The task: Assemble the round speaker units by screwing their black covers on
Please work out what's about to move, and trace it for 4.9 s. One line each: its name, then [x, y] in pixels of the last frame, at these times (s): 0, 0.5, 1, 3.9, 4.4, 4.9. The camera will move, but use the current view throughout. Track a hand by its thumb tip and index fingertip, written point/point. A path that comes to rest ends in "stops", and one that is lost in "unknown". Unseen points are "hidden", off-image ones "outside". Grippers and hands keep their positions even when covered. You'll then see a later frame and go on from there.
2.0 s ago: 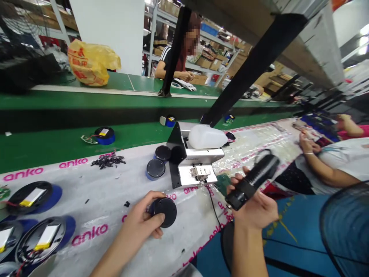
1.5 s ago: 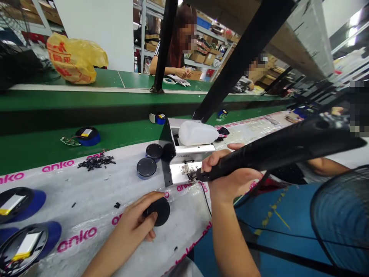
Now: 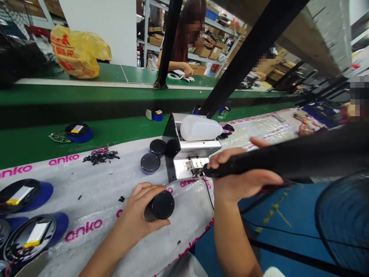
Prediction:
round blue speaker unit: [160, 206] [151, 207] [148, 207] [39, 128] stops
round blue speaker unit: [78, 133] [78, 133] [78, 133] [29, 152] [155, 206] [152, 205]
black electric screwdriver: [291, 158] [246, 170] hidden hidden [218, 175] [218, 175]
white plastic glue bottle: [201, 128] [201, 128] [201, 128] [201, 128] [201, 128] [257, 176]
left hand: [166, 218]/[166, 190] [167, 222]/[167, 191] [165, 218]/[167, 195] [47, 162]/[50, 143] [167, 216]/[163, 186] [157, 218]/[156, 189]
right hand: [288, 175]/[252, 147] [212, 214]/[182, 163] unknown

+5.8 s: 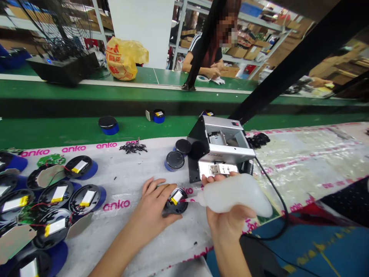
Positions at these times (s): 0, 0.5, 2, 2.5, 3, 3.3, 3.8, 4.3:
round blue speaker unit: [176, 200] [176, 200] [182, 200] [171, 197] [166, 200] [171, 198] [175, 198] [178, 198]
white plastic glue bottle: [235, 195] outside [233, 132] stops
small black plastic piece: hidden hidden [159, 168] [161, 185] [158, 187] hidden hidden hidden
left hand: [177, 214]/[179, 187] [153, 203]/[171, 184] [161, 170]/[159, 170] [163, 183]/[161, 188] [161, 180]/[154, 192] [163, 181]/[158, 194] [174, 207]/[177, 183] [183, 208]/[183, 185]
right hand: [249, 210]/[232, 175] outside [189, 214]/[181, 191] [176, 205]/[167, 188] [170, 209]/[160, 191] [170, 208]/[162, 190] [186, 204]/[181, 185] [188, 213]/[190, 194]

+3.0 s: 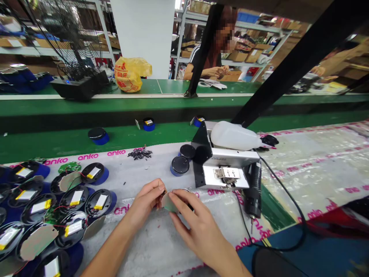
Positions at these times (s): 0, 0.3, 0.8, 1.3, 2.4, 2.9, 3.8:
round blue speaker unit: [173, 203] [177, 201] [182, 202] [185, 202] [184, 205] stops
left hand: [168, 184]/[161, 196] [170, 185]/[165, 198] [181, 210]/[182, 187] [190, 211]/[189, 190] [184, 198]/[190, 196] [188, 203]/[190, 196] [186, 201]/[188, 192]
right hand: [177, 212]/[167, 195] [177, 211]/[168, 194] [193, 207]/[187, 188] [195, 217]/[195, 197] [196, 213]/[189, 191] [198, 222]/[192, 201] [190, 215]/[178, 201]

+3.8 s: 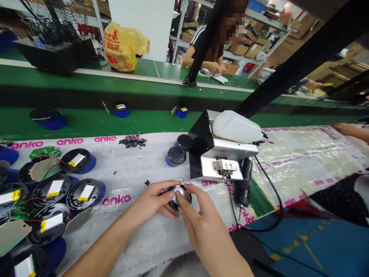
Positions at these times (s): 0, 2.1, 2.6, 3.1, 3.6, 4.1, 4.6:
round black speaker cover: hidden hidden hidden [288, 195] [202, 197] [200, 201] [183, 199]
right hand: [186, 206]/[174, 193] [238, 143]/[237, 134] [271, 151]/[272, 133] [273, 204]/[296, 188] [199, 212]/[198, 201] [194, 212]/[201, 202] [185, 215]/[174, 187]

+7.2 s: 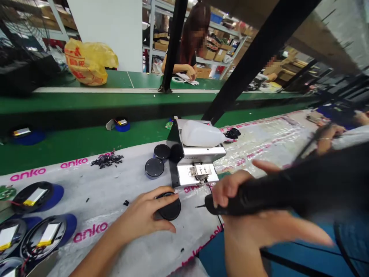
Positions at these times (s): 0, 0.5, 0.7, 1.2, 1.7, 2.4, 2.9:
round blue speaker unit: [167, 206] [164, 205] [164, 204] [162, 204] [165, 203] [162, 207] [160, 203]
black electric screwdriver: [288, 191] [244, 207] [230, 213] [236, 223] [308, 160] [247, 172] hidden
left hand: [175, 226]/[182, 196] [171, 218]/[180, 195] [171, 218]/[180, 196] [170, 216]/[180, 195] [170, 215]/[168, 186] [172, 224]/[174, 191] [173, 221]/[175, 191]
right hand: [331, 221]/[253, 160] [232, 247]/[203, 180] [251, 250]/[202, 196] [221, 241]/[205, 192] [321, 173]/[269, 143] [227, 214]/[197, 167] unknown

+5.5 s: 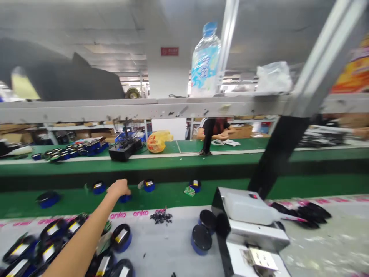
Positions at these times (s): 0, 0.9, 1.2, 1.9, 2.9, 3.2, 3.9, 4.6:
round blue speaker unit: [149, 185] hidden hidden outside outside outside outside outside
small black plastic piece: hidden hidden hidden [169, 217] [185, 245] [190, 249] [191, 254] hidden

